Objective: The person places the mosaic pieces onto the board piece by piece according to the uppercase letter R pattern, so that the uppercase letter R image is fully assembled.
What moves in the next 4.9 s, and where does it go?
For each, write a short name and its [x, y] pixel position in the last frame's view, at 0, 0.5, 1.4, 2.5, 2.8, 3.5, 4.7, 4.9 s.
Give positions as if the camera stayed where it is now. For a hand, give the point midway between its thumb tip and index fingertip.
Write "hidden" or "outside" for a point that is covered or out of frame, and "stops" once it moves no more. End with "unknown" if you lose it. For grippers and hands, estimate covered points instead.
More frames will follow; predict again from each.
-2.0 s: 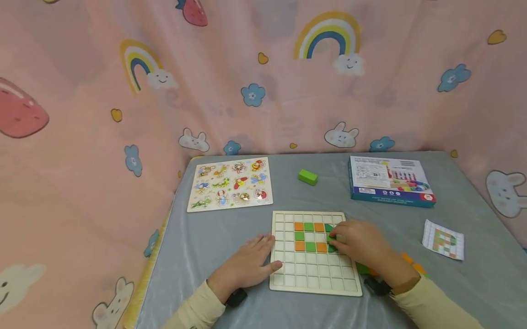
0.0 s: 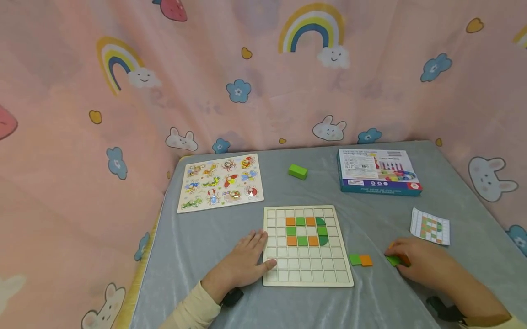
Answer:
green square mosaic tile: [394, 260] [372, 251] [299, 255] [293, 251] stops
orange square mosaic tile: [395, 248] [395, 248] [395, 248] [395, 248] [393, 248] [387, 247] [309, 252] [303, 251]
right hand: [394, 263] [373, 254] [304, 257] [344, 245] [378, 245] [388, 249] [314, 256] [311, 256]

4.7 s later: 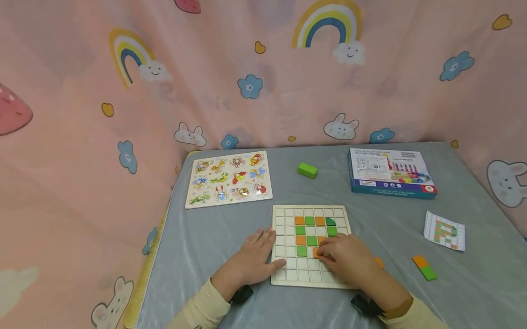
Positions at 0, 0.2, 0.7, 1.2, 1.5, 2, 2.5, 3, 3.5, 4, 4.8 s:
right hand: [324, 257] [320, 256] [330, 257] [358, 258] [370, 259] [380, 267] [382, 266] [381, 263] [375, 264] stops

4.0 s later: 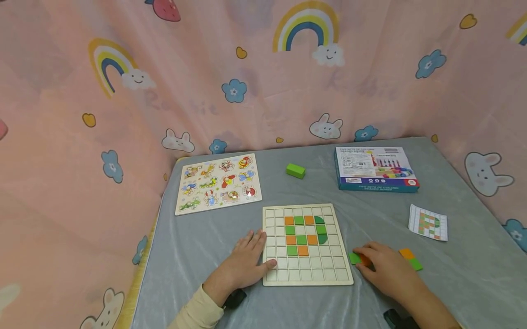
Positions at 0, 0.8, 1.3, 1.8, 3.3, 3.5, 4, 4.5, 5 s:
orange square mosaic tile: [365, 260] [365, 260] [367, 260] [368, 261] [312, 265] [306, 260] [292, 261] stops
right hand: [359, 260] [362, 262] [366, 261] [371, 261] [318, 264] [311, 260] [300, 264] [306, 263] [356, 255]

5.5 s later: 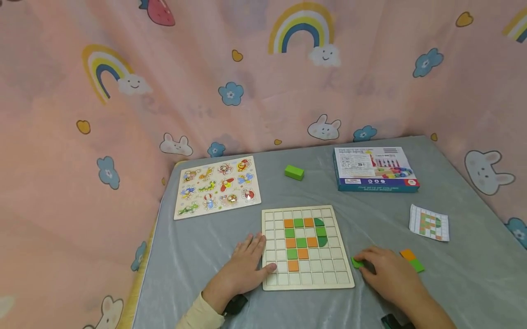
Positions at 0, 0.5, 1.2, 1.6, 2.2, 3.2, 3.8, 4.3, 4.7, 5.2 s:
green square mosaic tile: [358, 262] [358, 262] [358, 261] [326, 267] [294, 277] stops
right hand: [361, 266] [358, 266] [362, 257] [333, 271] [304, 284] [371, 272] [368, 272] [390, 261] [409, 266] [416, 267]

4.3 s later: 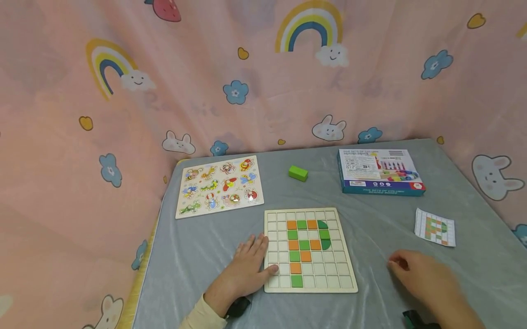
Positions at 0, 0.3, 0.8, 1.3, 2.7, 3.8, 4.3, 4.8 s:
green square mosaic tile: [422, 271] [422, 271] [421, 269] [393, 256] [319, 268] stops
orange square mosaic tile: [412, 260] [412, 260] [412, 260] [412, 260] [410, 257] [343, 271] [335, 279] hidden
right hand: [394, 265] [413, 270] [420, 271] [393, 259] [413, 258] [347, 275] [339, 284] unknown

